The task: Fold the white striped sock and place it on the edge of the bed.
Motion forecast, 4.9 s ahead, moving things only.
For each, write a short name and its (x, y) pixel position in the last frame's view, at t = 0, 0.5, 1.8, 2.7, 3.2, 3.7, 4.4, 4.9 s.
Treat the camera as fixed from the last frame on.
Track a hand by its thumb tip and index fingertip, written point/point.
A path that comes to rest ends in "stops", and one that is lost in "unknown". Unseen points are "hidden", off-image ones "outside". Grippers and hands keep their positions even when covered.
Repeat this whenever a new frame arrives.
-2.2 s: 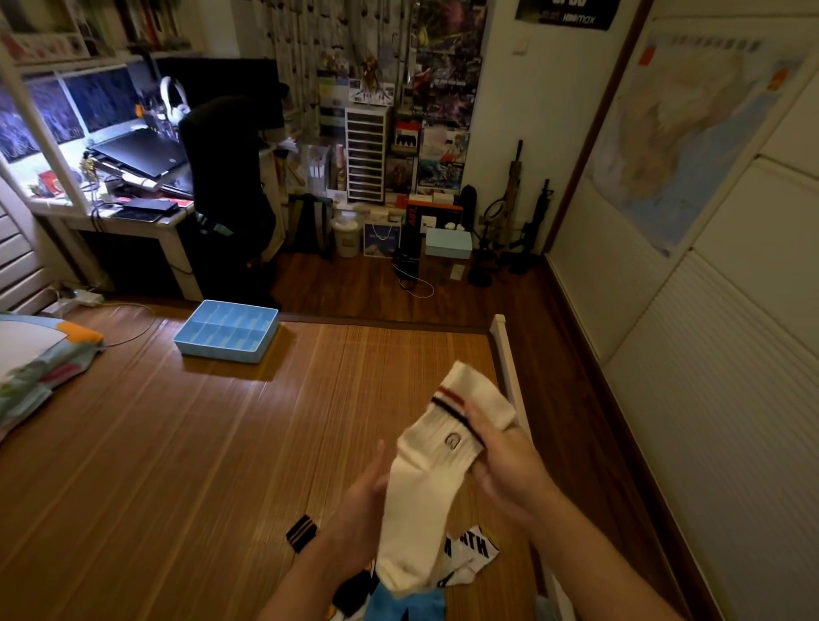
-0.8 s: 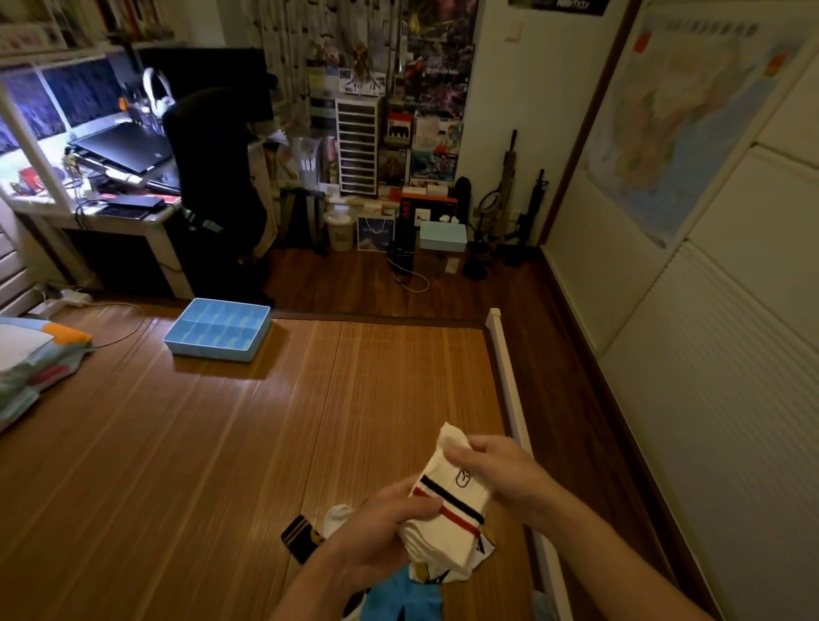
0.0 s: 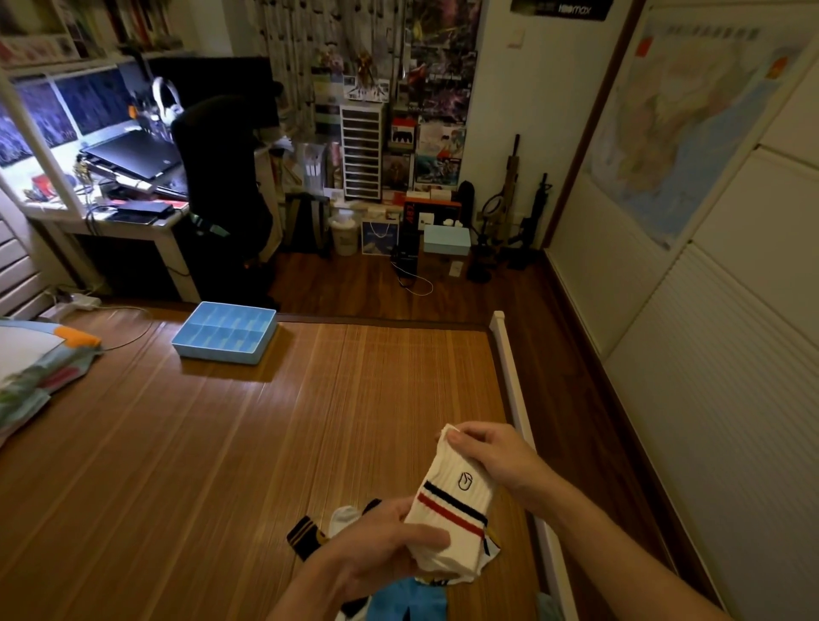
white socks with red and black stripes: (452, 502) (401, 445) (440, 480) (445, 493) (440, 482) (451, 489) (443, 484) (441, 483)
left hand: (451, 544)/(459, 513) (422, 476)/(412, 451) (429, 461)/(438, 455) (424, 441)/(435, 446) (435, 455)/(432, 430) (432, 457)/(447, 467) (446, 484)/(446, 453) (444, 505)/(445, 459)
right hand: (448, 429)/(437, 438) (423, 469)/(414, 476) (445, 437)/(437, 435) (457, 456)/(439, 439) (446, 459)/(438, 437) (458, 475)/(450, 452) (452, 482)/(451, 455) (456, 497)/(442, 469)

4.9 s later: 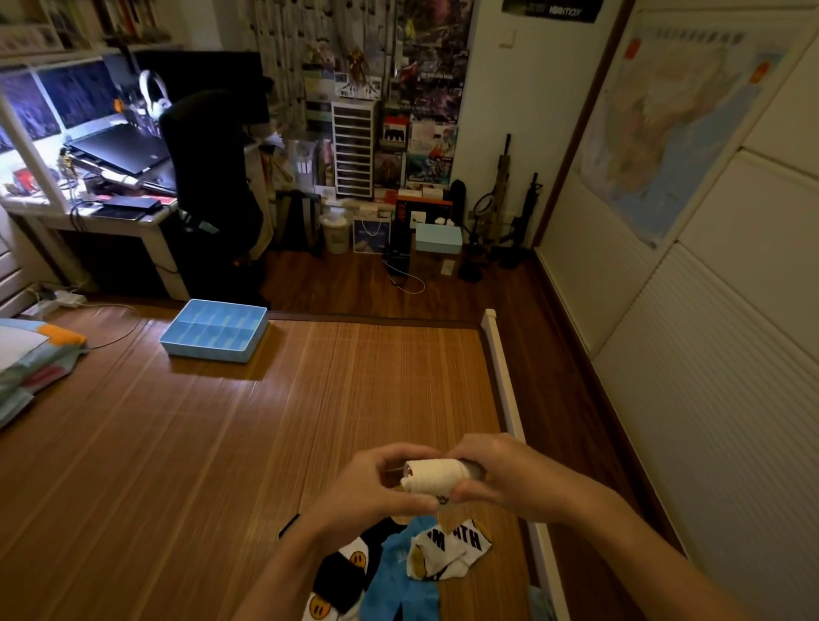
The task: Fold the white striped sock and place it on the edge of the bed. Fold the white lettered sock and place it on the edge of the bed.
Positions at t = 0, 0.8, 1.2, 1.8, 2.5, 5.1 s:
white socks with red and black stripes: (435, 476) (452, 480) (447, 483) (454, 517) (474, 534) (527, 552)
white lettered sock with yellow toe: (429, 554) (429, 554) (429, 554) (429, 554) hidden (439, 526)
left hand: (438, 497)/(438, 453) (454, 477)/(464, 441) (443, 503)/(447, 466) (439, 508)/(443, 490) (451, 517)/(460, 510) (400, 604)/(407, 599)
right hand: (449, 490)/(435, 463) (442, 496)/(442, 451) (444, 491)/(439, 463) (456, 532)/(451, 515) (470, 549)/(470, 522) (424, 550)/(441, 532)

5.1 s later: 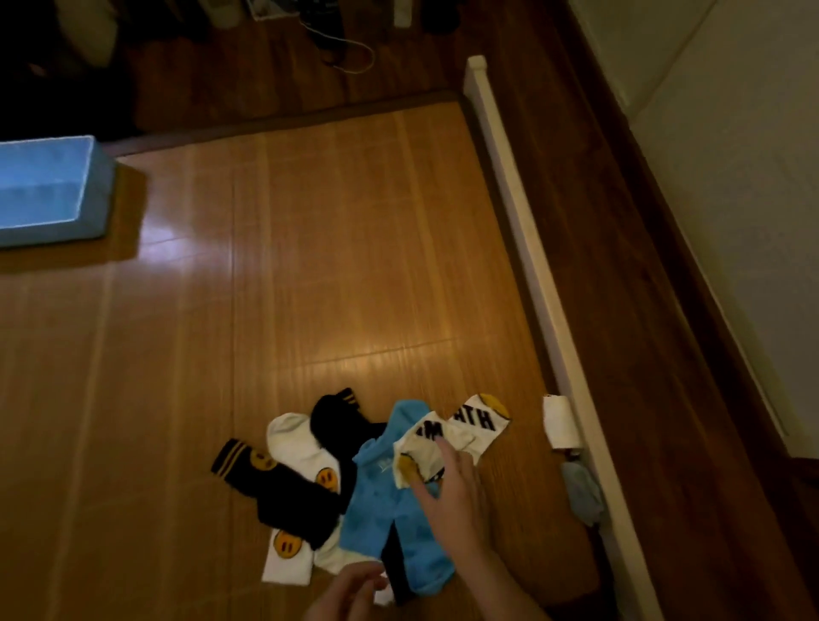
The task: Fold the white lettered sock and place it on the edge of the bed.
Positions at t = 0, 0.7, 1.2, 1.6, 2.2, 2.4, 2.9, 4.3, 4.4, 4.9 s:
white lettered sock with yellow toe: (426, 446) (324, 504) (311, 571) (293, 602) (158, 573) (174, 563) (235, 536) hidden hidden hidden
white lettered sock with yellow toe: (476, 421) (476, 421) (476, 421) (476, 421) (476, 421) (476, 421) (315, 428) (599, 275) (621, 232) (596, 328)
left hand: (375, 591)/(386, 575) (274, 545)/(334, 564) (285, 535)/(315, 502) outside/(319, 583) (168, 594)/(173, 603) (168, 583)/(187, 587) (221, 552)/(190, 498) unknown
right hand: (412, 471)/(435, 435) (349, 503)/(336, 494) (378, 571)/(376, 550) (302, 549)/(308, 566) (333, 467)/(333, 461) (341, 459)/(344, 445) (270, 437)/(267, 402) unknown

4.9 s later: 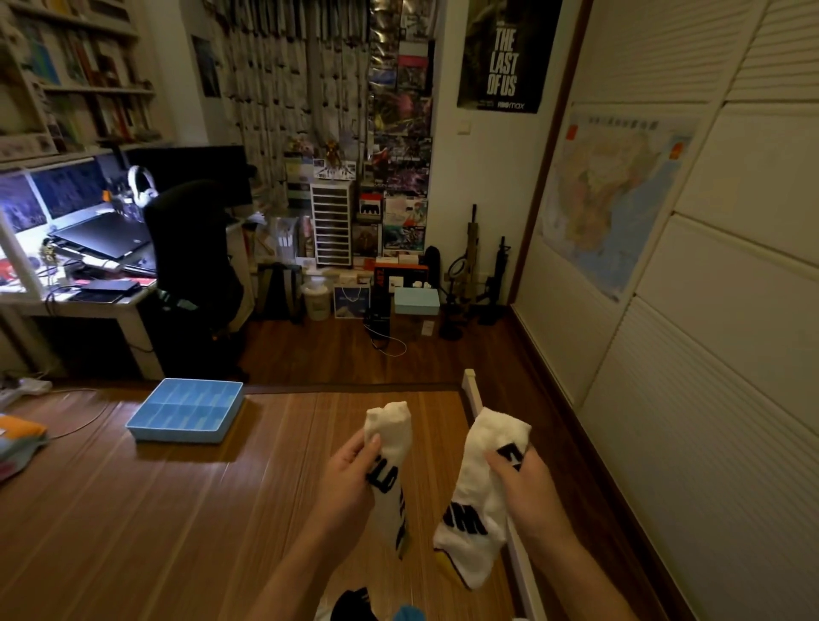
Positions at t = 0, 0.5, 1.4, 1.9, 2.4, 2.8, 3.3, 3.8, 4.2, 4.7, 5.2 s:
white lettered sock with yellow toe: (389, 474) (407, 492) (418, 460) (427, 487) (417, 483) (420, 476) (434, 472) (436, 473) (410, 473) (397, 485) (386, 491)
white lettered sock with yellow toe: (482, 495) (422, 497) (429, 530) (440, 505) (429, 496) (433, 491) (444, 484) (443, 483) (413, 478) (400, 488) (390, 494)
left hand: (381, 438)/(399, 429) (413, 459)/(433, 445) (411, 453)/(435, 437) (426, 459)/(446, 447) (403, 446)/(431, 435) (394, 439)/(432, 434) (446, 449)/(442, 424) (430, 440)/(438, 420) (387, 424)/(401, 409) (331, 452)/(348, 440) (326, 455)/(344, 444)
right hand: (484, 447)/(483, 437) (424, 464)/(432, 432) (420, 451)/(428, 444) (456, 417)/(462, 418) (431, 444)/(443, 430) (429, 432)/(427, 430) (438, 419)/(440, 423) (443, 419)/(457, 405) (425, 486)/(420, 472) (462, 471)/(455, 477) (460, 494)/(464, 483)

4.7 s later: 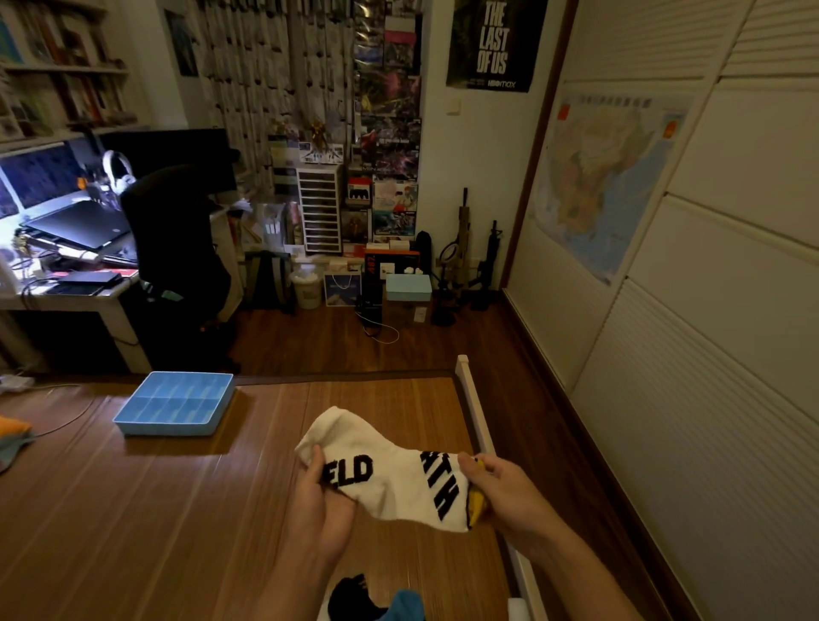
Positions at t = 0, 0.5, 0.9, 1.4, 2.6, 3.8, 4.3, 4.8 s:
white lettered sock with yellow toe: (390, 478) (379, 484) (379, 480) (376, 481) (387, 474) (372, 467) (424, 481) (419, 513)
white lettered sock with yellow toe: (394, 480) (383, 487) (383, 482) (380, 484) (391, 477) (376, 468) (428, 482) (421, 515)
left hand: (322, 447)/(339, 433) (316, 449)/(335, 438) (322, 439)/(330, 426) (320, 441)/(329, 430) (338, 430)/(350, 419) (321, 480)/(310, 467) (425, 476)/(430, 465) (417, 472)/(429, 463)
right hand: (456, 462)/(450, 467) (455, 485)/(459, 474) (459, 488)/(457, 480) (459, 484)/(457, 490) (460, 485)/(456, 483) (426, 418)/(418, 393) (408, 398)/(392, 373) (428, 415)/(399, 439)

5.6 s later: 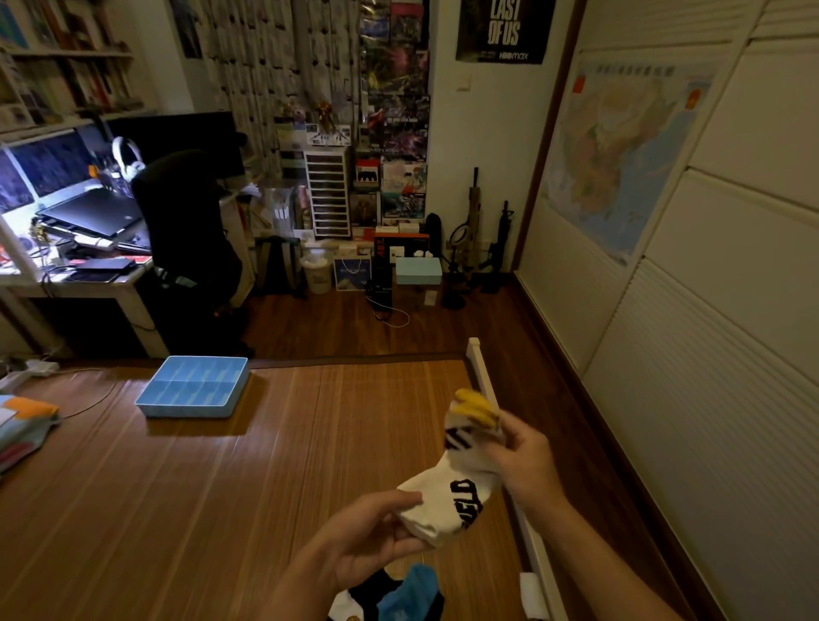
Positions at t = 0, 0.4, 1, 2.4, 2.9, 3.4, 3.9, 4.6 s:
white lettered sock with yellow toe: (457, 480) (431, 508) (442, 495) (420, 453) (424, 460) (426, 475) (425, 470) (433, 502)
white lettered sock with yellow toe: (461, 481) (433, 506) (444, 495) (422, 453) (426, 460) (428, 475) (428, 470) (436, 502)
left hand: (427, 512)/(436, 508) (423, 500)/(446, 504) (426, 503)/(434, 493) (418, 474)/(405, 465) (409, 466)/(414, 454) (408, 456)/(416, 452) (408, 451)/(414, 443) (420, 453)/(430, 448)
right hand: (473, 436)/(468, 416) (442, 509)/(420, 473) (462, 458)/(454, 465) (415, 485)/(422, 466) (409, 512)/(415, 475) (415, 534)/(420, 492) (409, 510)/(425, 478) (445, 456)/(434, 435)

